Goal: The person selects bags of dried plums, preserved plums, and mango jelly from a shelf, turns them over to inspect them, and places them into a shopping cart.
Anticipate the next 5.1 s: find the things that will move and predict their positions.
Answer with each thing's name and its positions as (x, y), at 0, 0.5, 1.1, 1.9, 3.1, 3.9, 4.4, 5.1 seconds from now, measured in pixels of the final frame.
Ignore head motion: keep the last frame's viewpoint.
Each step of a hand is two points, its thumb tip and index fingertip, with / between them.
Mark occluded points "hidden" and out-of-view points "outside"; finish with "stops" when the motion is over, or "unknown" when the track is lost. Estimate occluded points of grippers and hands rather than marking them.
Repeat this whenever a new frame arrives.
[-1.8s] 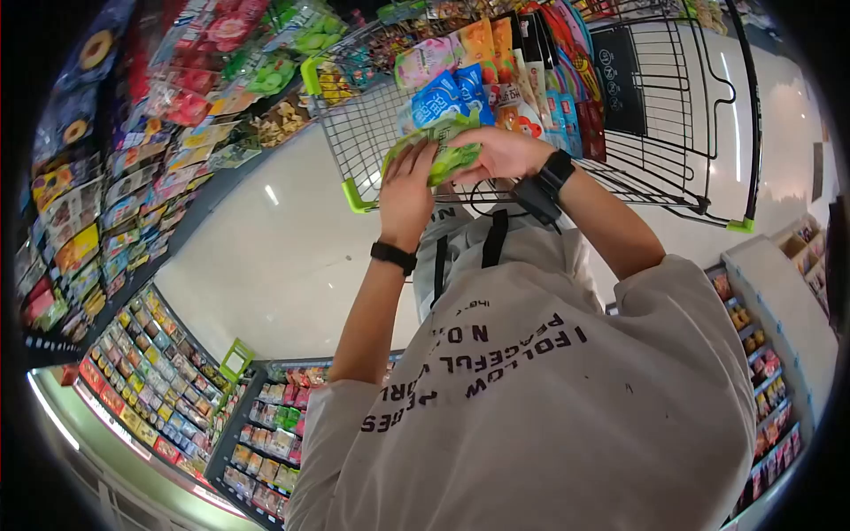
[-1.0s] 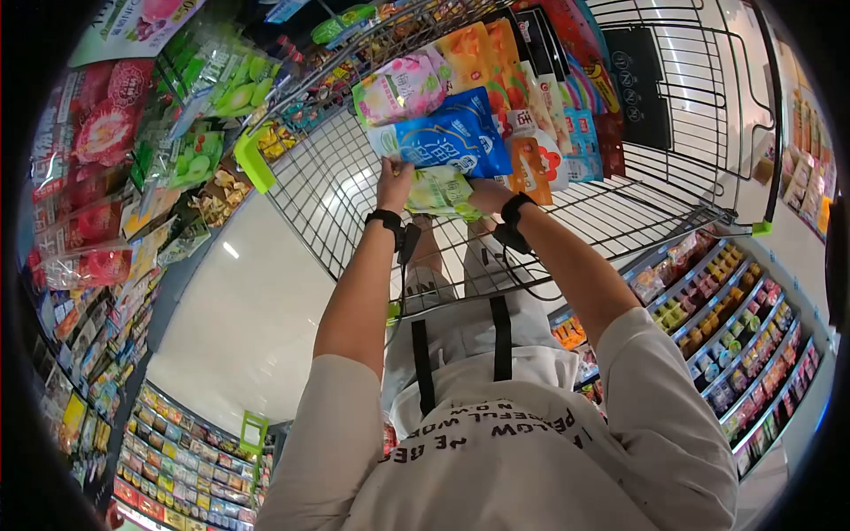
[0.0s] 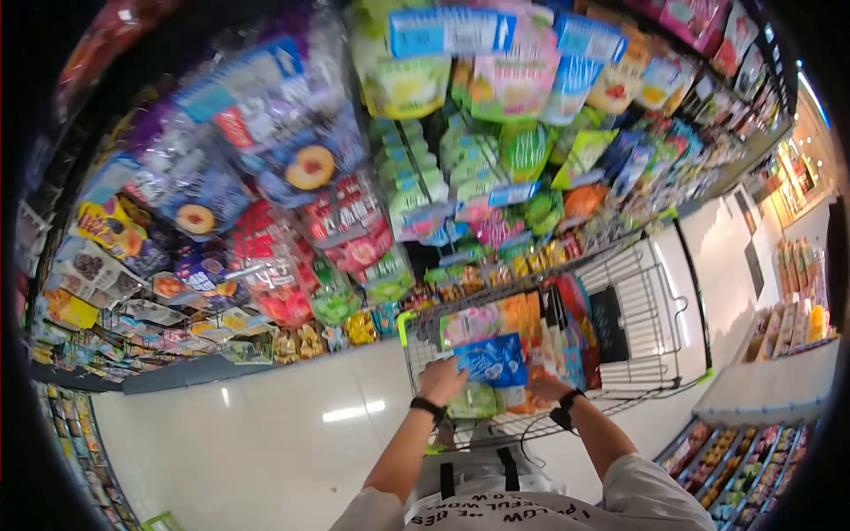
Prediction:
wire shopping cart: (547, 339) (561, 340) (571, 345) stops
purple dried plum bag: (295, 139) (295, 139) (295, 139) (311, 172) (506, 402) (528, 415) (538, 431) (554, 412)
left hand: (466, 371)/(455, 359) (427, 413)/(415, 389) (242, 216)/(204, 182) (264, 194)/(239, 164) (509, 421)/(487, 403) (524, 436)/(507, 423) (521, 469)/(507, 446) (516, 466)/(520, 453)
right hand: (528, 390)/(526, 393) (569, 415)/(563, 412) (391, 165)/(398, 114) (320, 180)/(353, 114) (538, 402)/(524, 377) (573, 415)/(551, 387) (592, 436)/(567, 397) (604, 418)/(588, 395)

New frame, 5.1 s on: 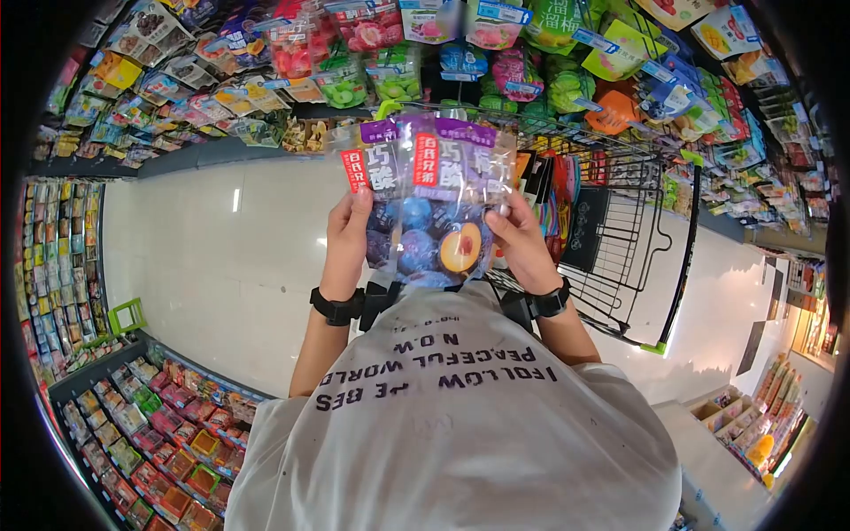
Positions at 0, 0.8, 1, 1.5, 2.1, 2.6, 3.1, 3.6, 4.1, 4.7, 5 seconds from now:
purple dried plum bag: (452, 199) (495, 194) (495, 198) (508, 180) (571, 200) (549, 192) (476, 193) (470, 203) (512, 178) (461, 193) (427, 176)
purple dried plum bag: (376, 196) (384, 202) (392, 202) (345, 193) (295, 225) (330, 205) (367, 199) (366, 204) (372, 199) (400, 195) (391, 179)
left hand: (364, 190)/(383, 194) (337, 194)/(354, 207) (350, 199)/(357, 191) (334, 218)/(321, 189) (309, 220)/(365, 197) (325, 212)/(359, 197) (332, 206)/(352, 197) (353, 213)/(357, 198) (344, 218)/(344, 201) (356, 190)/(378, 187) (359, 166)/(372, 166)
right hand: (488, 215)/(486, 185) (520, 201)/(521, 170) (521, 201)/(519, 172) (540, 192)/(534, 165) (553, 201)/(502, 182) (549, 197)/(509, 175) (524, 185)/(499, 177) (507, 197)/(500, 184) (526, 190)/(543, 168) (471, 189)/(469, 180) (417, 186)/(449, 163)

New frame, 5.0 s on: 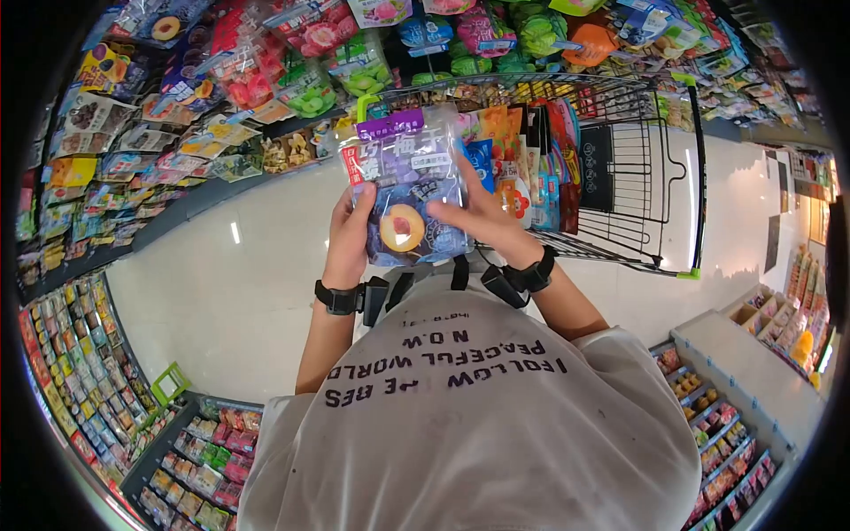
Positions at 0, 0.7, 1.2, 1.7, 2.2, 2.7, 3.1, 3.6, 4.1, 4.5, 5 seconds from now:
purple dried plum bag: (446, 177) (341, 166) (293, 157) (267, 174) (287, 171) (356, 162) (417, 159) (410, 141) (410, 148) (387, 152) (404, 129)
purple dried plum bag: (406, 189) (416, 167) (476, 158) (490, 177) (471, 171) (491, 162) (485, 173) (496, 157) (500, 150) (499, 158) (518, 163)
left hand: (368, 186)/(380, 179) (357, 197)/(347, 153) (260, 191)/(257, 147) (273, 184)/(323, 145) (287, 179)/(341, 155) (367, 188)/(364, 162) (411, 184)/(410, 178) (427, 158)/(394, 146) (426, 163)/(391, 148) (384, 157)/(377, 148) (378, 143)/(375, 129)
right hand: (440, 193)/(460, 152) (451, 191)/(444, 170) (482, 185)/(455, 168) (482, 181)/(401, 171) (468, 174)/(411, 155) (493, 166)/(448, 153) (506, 171)/(466, 166) (529, 162)/(500, 159) (540, 165)/(518, 154) (532, 174)/(522, 166) (548, 187)/(532, 171)

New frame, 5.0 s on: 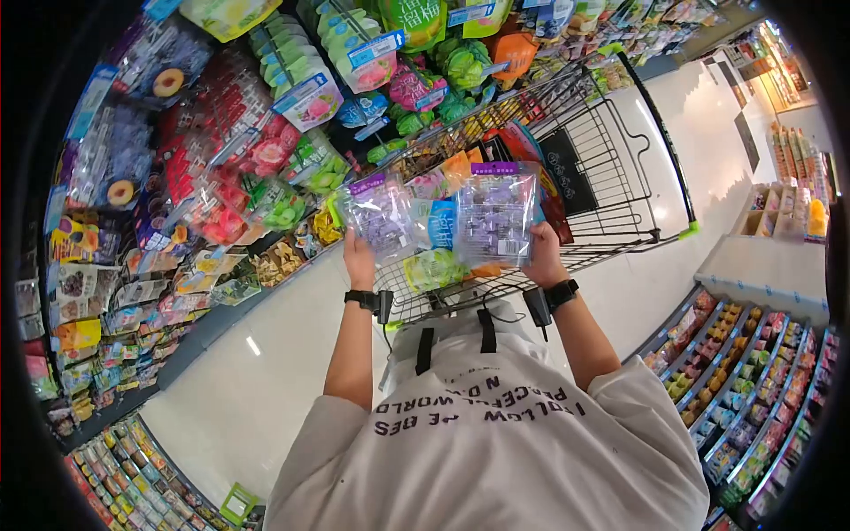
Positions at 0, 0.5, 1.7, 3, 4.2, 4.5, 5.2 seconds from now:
purple dried plum bag: (380, 216) (362, 270) (311, 294) (346, 276) (304, 283) (316, 282) (336, 283)
purple dried plum bag: (497, 215) (425, 270) (461, 252) (469, 263) (466, 252) (487, 233) (353, 275)
left hand: (362, 239)/(354, 226) (375, 289)/(380, 269) (310, 339)/(286, 302) (323, 310)/(326, 283) (295, 325)/(289, 300) (312, 327)/(296, 297) (342, 329)/(329, 293)
right hand: (533, 226)/(512, 216) (470, 298)/(462, 262) (487, 308)/(488, 263) (513, 291)/(496, 262) (500, 311)/(503, 260) (530, 316)/(529, 256) (390, 305)/(418, 233)

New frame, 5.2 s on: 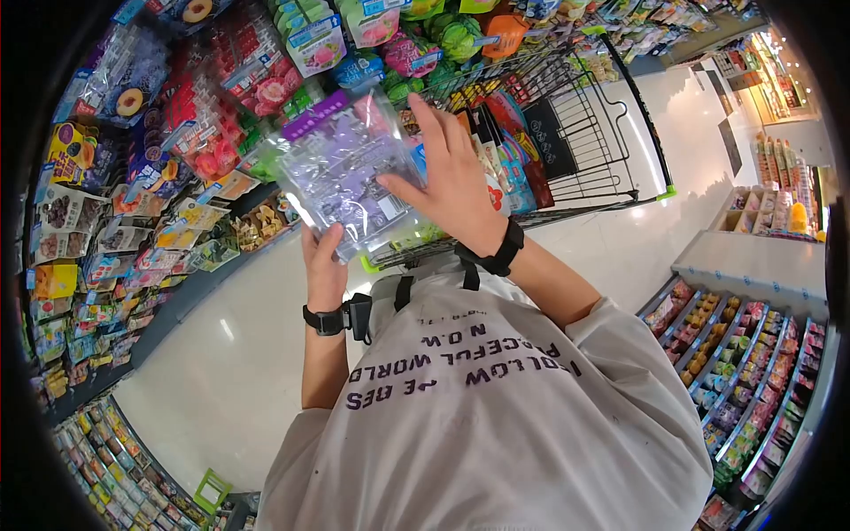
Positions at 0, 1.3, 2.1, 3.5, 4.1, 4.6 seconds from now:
wire shopping cart: (511, 159) (511, 159) (511, 159) (511, 159) (451, 126) (454, 120)
purple dried plum bag: (332, 179) (483, 216) (384, 177) (382, 188) (291, 245) (291, 245)
purple dried plum bag: (351, 170) hidden hidden (404, 164) stops
left hand: (333, 223)/(322, 195) (454, 227)/(441, 188) (365, 151)/(355, 159) (372, 161)/(373, 170) (399, 186)/(404, 202) (404, 180)/(409, 194)
right hand: (391, 172)/(426, 98) (535, 204)/(519, 204) (399, 142)/(395, 143) (470, 123)/(466, 119) (527, 206)/(527, 211) (527, 209)/(528, 213)

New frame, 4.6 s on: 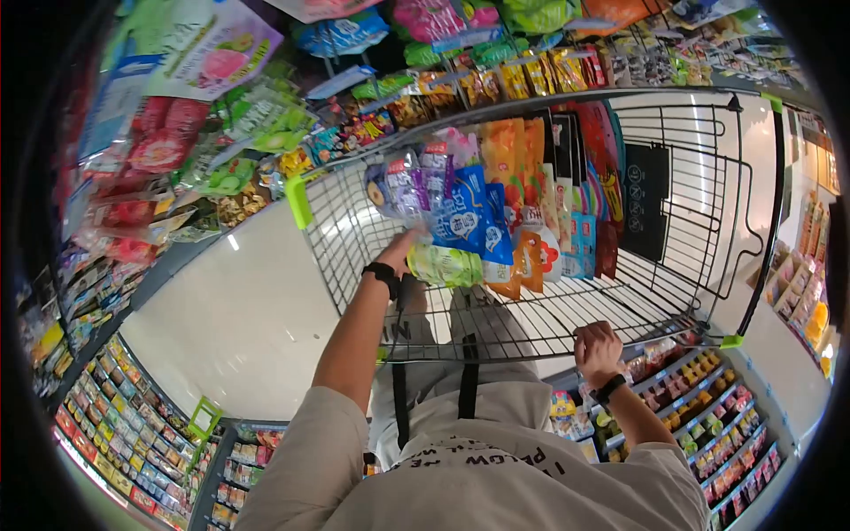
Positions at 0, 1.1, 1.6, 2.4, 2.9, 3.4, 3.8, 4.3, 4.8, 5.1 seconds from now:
wire shopping cart: (531, 219) (560, 267) (471, 303) (382, 335) (279, 413) stops
pair of purple dried plum bags: hidden hidden hidden hidden hidden hidden hidden (81, 415) (238, 478) (288, 514)
left hand: (423, 222)/(428, 229) (359, 388)/(350, 373) (321, 401)/(314, 388) (278, 408)/(278, 401) unknown
right hand: (582, 335)/(580, 336) (556, 342)/(558, 346) (462, 406)/(466, 401) (455, 434)/(454, 421) unknown

